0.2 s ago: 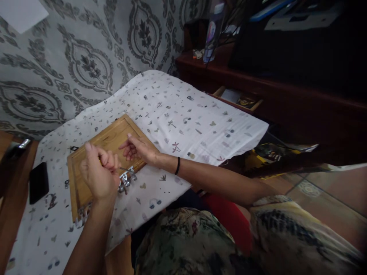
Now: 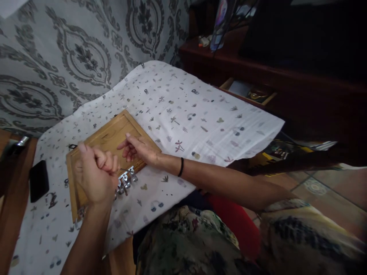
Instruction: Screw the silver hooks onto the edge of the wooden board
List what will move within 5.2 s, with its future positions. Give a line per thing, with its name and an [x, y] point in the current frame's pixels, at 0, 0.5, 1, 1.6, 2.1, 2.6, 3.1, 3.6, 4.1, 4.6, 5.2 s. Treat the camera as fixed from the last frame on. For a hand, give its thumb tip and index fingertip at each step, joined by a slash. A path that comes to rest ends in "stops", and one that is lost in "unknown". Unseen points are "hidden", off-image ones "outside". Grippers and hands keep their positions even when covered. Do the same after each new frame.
yellow and black screwdriver: hidden hidden hidden [47, 198] [11, 240] hidden hidden hidden hidden [96, 180] [106, 166]
silver metal hook: hidden hidden hidden hidden hidden [33, 211] [57, 196] [43, 195] [109, 179] [118, 169] [130, 165]
left hand: [81, 133]/[97, 170] [93, 132]/[94, 169] [99, 136]/[96, 165] [4, 171]/[42, 200] outside/[7, 243] unknown
right hand: [125, 131]/[118, 149] [125, 129]/[117, 149] [123, 130]/[117, 150] [120, 158]/[124, 165] [121, 178]/[126, 180] [128, 180]/[120, 180] [138, 174]/[130, 171] [130, 175]/[127, 171] [102, 184]/[96, 181] [114, 171]/[124, 167] [123, 179]/[131, 175]

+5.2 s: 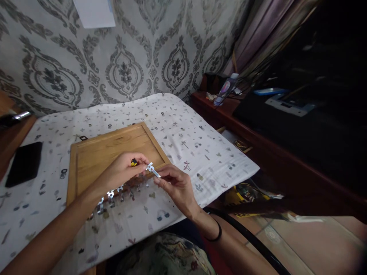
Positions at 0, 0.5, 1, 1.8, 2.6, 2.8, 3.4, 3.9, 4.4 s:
yellow and black screwdriver: [132, 164] [138, 169] [140, 172] stops
left hand: [148, 166]/[150, 168] [146, 168]/[147, 172] [147, 169]/[148, 173] [148, 169]/[148, 174] [148, 168]/[149, 174] [148, 168]/[149, 174] [149, 168]/[147, 175] [149, 167]/[147, 175] [147, 171]/[150, 174]
right hand: [153, 179]/[153, 178] [152, 181]/[150, 185] [153, 181]/[151, 183] [155, 181]/[152, 183] [156, 180]/[152, 183] [155, 181]/[152, 184] [163, 178]/[154, 174] [159, 179]/[154, 176] [159, 181]/[154, 175]

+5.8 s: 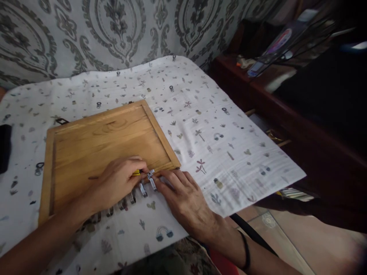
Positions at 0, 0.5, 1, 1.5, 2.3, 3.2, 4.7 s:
yellow and black screwdriver: [135, 173] [136, 173] [126, 166] outside [8, 186] outside [140, 166]
left hand: [143, 172]/[144, 179] [143, 173]/[144, 180] [138, 164]/[134, 173] outside [15, 183]/[26, 181] outside/[9, 184] [153, 173]/[147, 176]
right hand: [161, 187]/[151, 178] [162, 188]/[151, 178] [166, 186]/[151, 178] [170, 183]/[153, 177] [170, 183]/[152, 177] [168, 183]/[152, 179] [163, 188]/[150, 177]

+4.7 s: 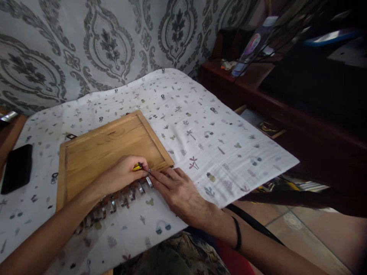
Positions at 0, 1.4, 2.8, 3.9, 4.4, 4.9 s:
yellow and black screwdriver: [137, 167] [103, 176] [128, 174] [125, 174] [129, 163] [128, 174]
left hand: [148, 172]/[145, 176] [107, 130]/[118, 152] [121, 134]/[134, 156] [128, 130]/[125, 154] [121, 132]/[128, 149] [121, 130]/[126, 162]

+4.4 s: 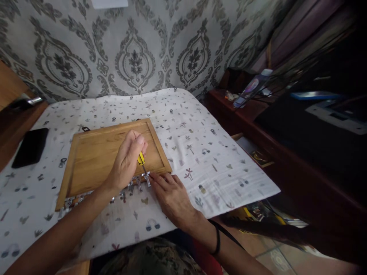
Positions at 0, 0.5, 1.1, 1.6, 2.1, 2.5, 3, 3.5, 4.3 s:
yellow and black screwdriver: [141, 159] [143, 165] [146, 161] [147, 159] [147, 159] [146, 166] [144, 166] [142, 168] [139, 171]
left hand: [142, 133]/[142, 148] [148, 133]/[141, 157] [162, 132]/[150, 146] [163, 130]/[158, 146] [160, 129]/[148, 149] [163, 134]/[157, 142] [162, 130]/[148, 142] [161, 130]/[154, 145] [156, 132]/[154, 152]

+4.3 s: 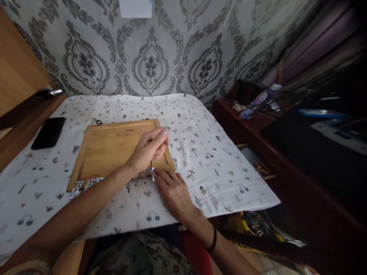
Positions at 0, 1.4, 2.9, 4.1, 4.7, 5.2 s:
yellow and black screwdriver: [151, 160] [24, 156] hidden [129, 163] [146, 159] [145, 161]
left hand: [172, 127]/[165, 146] [36, 153]/[38, 157] unknown

